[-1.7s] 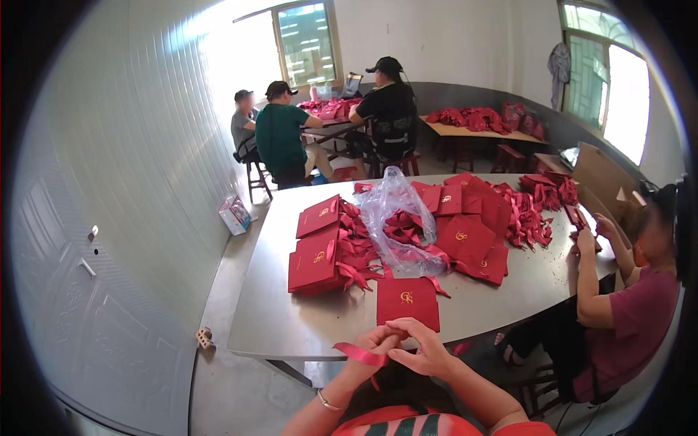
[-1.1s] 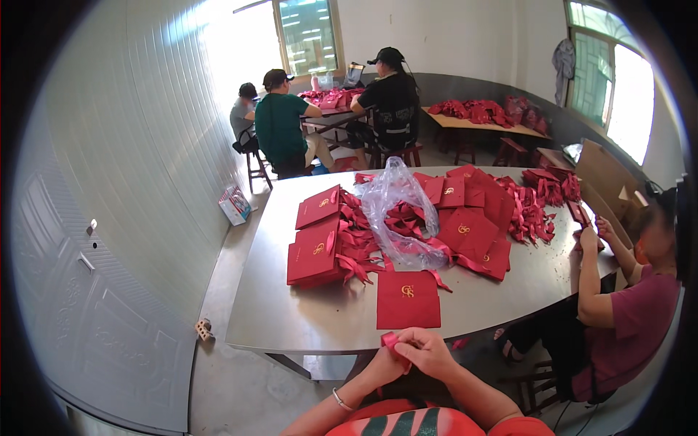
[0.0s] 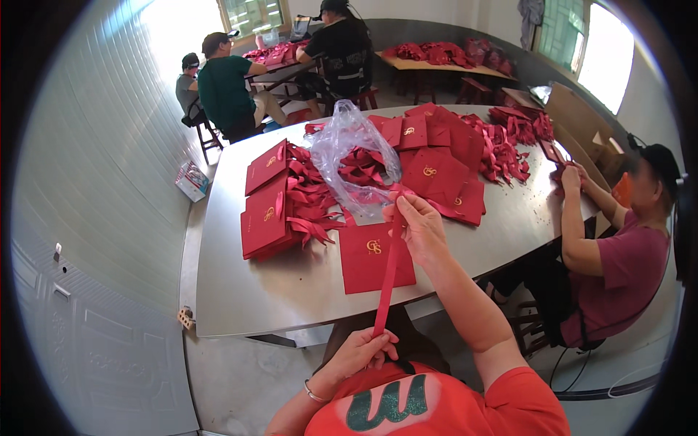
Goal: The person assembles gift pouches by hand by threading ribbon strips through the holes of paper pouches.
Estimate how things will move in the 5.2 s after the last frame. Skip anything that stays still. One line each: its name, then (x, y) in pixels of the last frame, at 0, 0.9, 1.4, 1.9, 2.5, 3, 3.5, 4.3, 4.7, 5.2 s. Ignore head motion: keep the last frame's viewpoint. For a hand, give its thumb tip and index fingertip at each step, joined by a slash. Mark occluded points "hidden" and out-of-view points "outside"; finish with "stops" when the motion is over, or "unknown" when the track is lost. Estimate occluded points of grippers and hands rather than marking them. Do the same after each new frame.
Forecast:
red paper pouch with gold logo: (376, 257) (379, 258) (378, 270) (381, 276) (384, 282) (386, 286) (385, 285) (381, 293) stops
red satin ribbon strip: (388, 275) (399, 282) (396, 291) (410, 313) (418, 318) (418, 269) (412, 279) stops
left hand: (386, 335)/(395, 341) (369, 228)/(369, 217) (369, 240)/(368, 232) unknown
right hand: (402, 196)/(393, 196) (387, 259)/(387, 254) (392, 254)/(394, 251) (397, 245)/(398, 240) (392, 247)/(395, 245) (402, 236)/(404, 237) (399, 243)/(399, 248) (399, 224)/(402, 230) (423, 263)/(427, 254) (404, 232)/(404, 230)

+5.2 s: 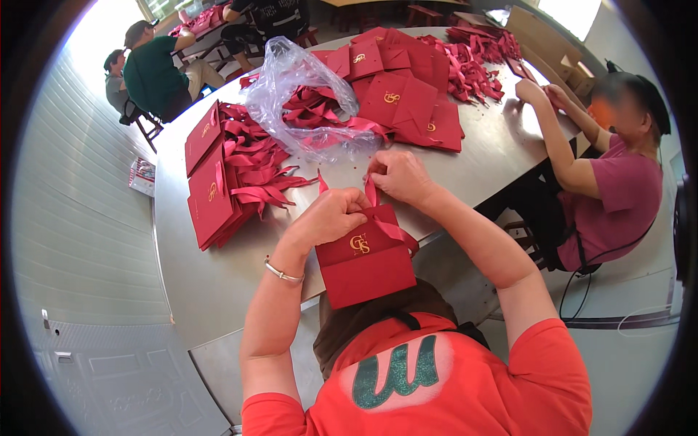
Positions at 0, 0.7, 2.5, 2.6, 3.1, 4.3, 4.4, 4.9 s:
red satin ribbon strip: (395, 231) (397, 234) (394, 234) (395, 236) (396, 235) (392, 200) (386, 197) (373, 205)
left hand: (362, 218)/(365, 211) (364, 220)/(367, 212) (361, 221)/(377, 202) (360, 221)/(377, 204) (362, 221)/(378, 205) (367, 216)/(379, 200) (366, 216)/(378, 200) (365, 212)/(374, 209)
right hand: (375, 174)/(375, 171) (372, 159)/(377, 158) (361, 166)/(371, 159) (360, 166)/(370, 159) (366, 158)/(374, 155) (410, 195)/(409, 192) (402, 186)/(398, 182) (380, 195)/(372, 188)

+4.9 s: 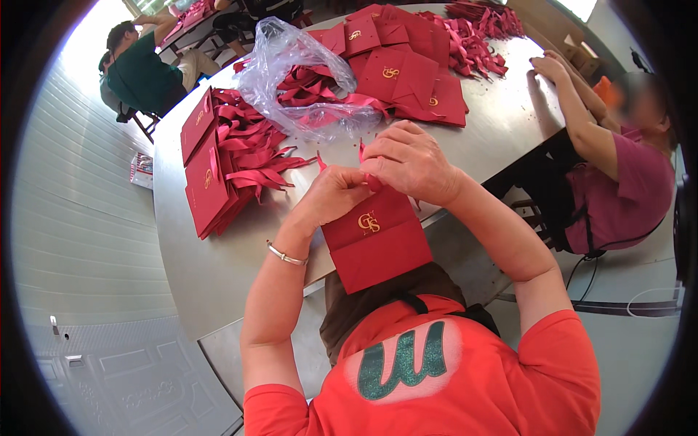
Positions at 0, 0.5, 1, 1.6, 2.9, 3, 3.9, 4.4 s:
red satin ribbon strip: (374, 183) (387, 151) (392, 141) (390, 144) (367, 178) (366, 179) (345, 213) (344, 205)
left hand: (367, 191)/(376, 188) (367, 186)/(364, 179) (366, 187)/(365, 181) (369, 186)/(367, 180) (339, 190)/(347, 183) (334, 195)/(343, 189) (327, 212)/(333, 212) (327, 211)/(333, 213)
right hand: (380, 172)/(372, 166) (408, 147)/(400, 139) (409, 107)/(406, 96) (406, 103)/(395, 78) (369, 179)/(368, 175) (369, 181)/(368, 176) (357, 215)/(354, 213) (355, 214)/(353, 215)

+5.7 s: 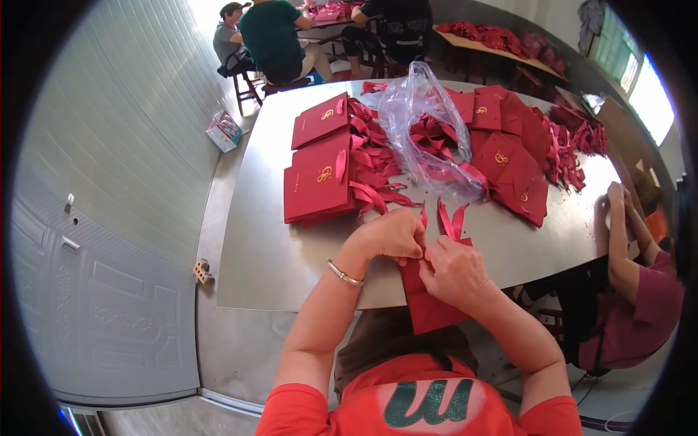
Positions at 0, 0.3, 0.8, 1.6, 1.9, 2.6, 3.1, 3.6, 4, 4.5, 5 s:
red paper pouch with gold logo: (438, 288) (439, 285) (442, 281) (448, 284) (448, 283) (452, 286) (455, 285) (453, 294) stops
red satin ribbon strip: (426, 258) (428, 258) (427, 254) (450, 241) (440, 230) (438, 229) (444, 249) (450, 261) (453, 261) (459, 269) (458, 264)
left hand: (420, 255)/(418, 253) (416, 253)/(416, 251) (420, 251)/(418, 250) (419, 247)/(421, 245) (418, 246)/(426, 244) (424, 254)/(425, 257) (422, 257)/(429, 259) (417, 262)/(436, 264) (426, 261)/(441, 253) (433, 271)/(442, 265) (427, 259)/(430, 257)
right hand: (428, 261)/(433, 259) (425, 260)/(432, 259) (425, 255)/(432, 253) (462, 247)/(441, 221) (459, 230)/(440, 205) (454, 220)/(440, 203) (449, 211)/(439, 207) (435, 255)/(427, 241) (433, 253)/(423, 243) (441, 263)/(423, 258) (435, 248)/(429, 235)

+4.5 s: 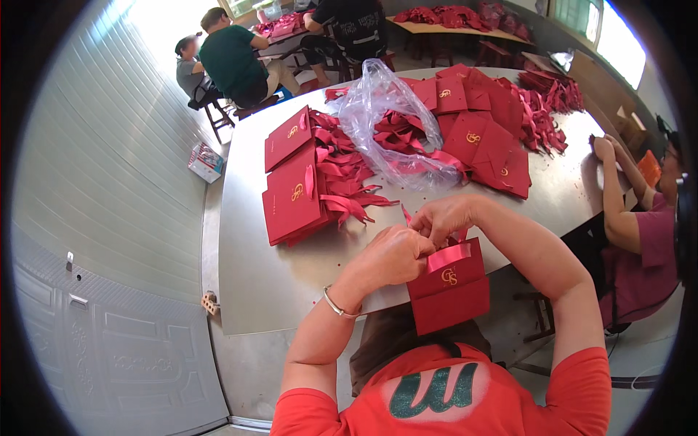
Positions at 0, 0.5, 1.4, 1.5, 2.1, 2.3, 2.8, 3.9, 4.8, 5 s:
red paper pouch with gold logo: (448, 286) (449, 283) (445, 283) (438, 278) (430, 283) (429, 284) (427, 275) (425, 274) (427, 271) (423, 266)
red satin ribbon strip: (448, 255) (447, 251) (431, 251) (425, 245) (414, 250) (408, 251) (408, 242) (400, 213) (406, 209) (407, 204)
left hand: (421, 262)/(429, 255) (414, 251)/(417, 249) (407, 257)/(410, 255) (405, 250)/(408, 248) (401, 238)/(399, 238) (394, 222)/(379, 226) (395, 226)/(384, 228) (407, 231)/(402, 222) (406, 236)/(413, 222) (410, 231)/(416, 216)
right hand: (430, 253)/(411, 251) (421, 239)/(413, 227) (420, 188)/(421, 181) (419, 188)/(416, 179) (420, 231)/(416, 230) (415, 231)/(414, 227) (406, 218)/(416, 214) (406, 205)/(407, 197) (411, 203)/(408, 196) (412, 200)/(410, 192)

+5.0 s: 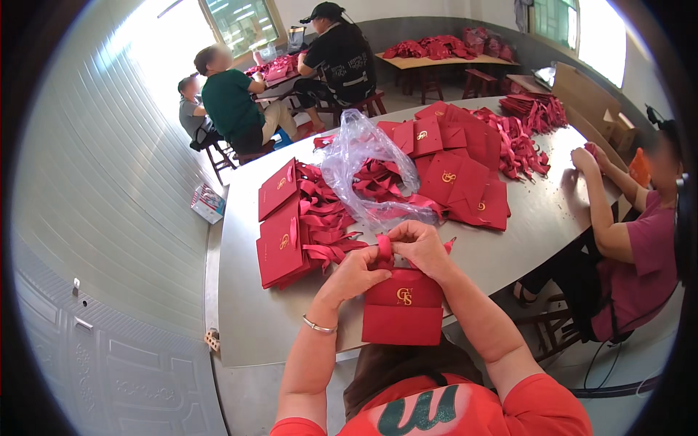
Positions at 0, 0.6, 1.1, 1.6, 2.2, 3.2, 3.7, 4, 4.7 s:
red satin ribbon strip: (385, 250) (385, 255) (381, 252) (383, 248) (388, 247) (384, 251) (380, 251) (380, 251) (370, 241)
left hand: (389, 275)/(395, 260) (391, 274)/(393, 260) (386, 271)/(390, 259) (390, 268)/(390, 251) (389, 269)/(394, 247) (388, 276)/(396, 249) (393, 264)/(395, 257) (394, 264)/(396, 262) (386, 256)/(389, 247)
right hand: (390, 245)/(388, 238) (388, 246)/(388, 240) (388, 246)/(388, 240) (389, 243)/(390, 238) (394, 237)/(394, 233) (392, 242)/(386, 235) (388, 247)/(382, 235) (385, 247)/(378, 236) (407, 240)/(404, 225)

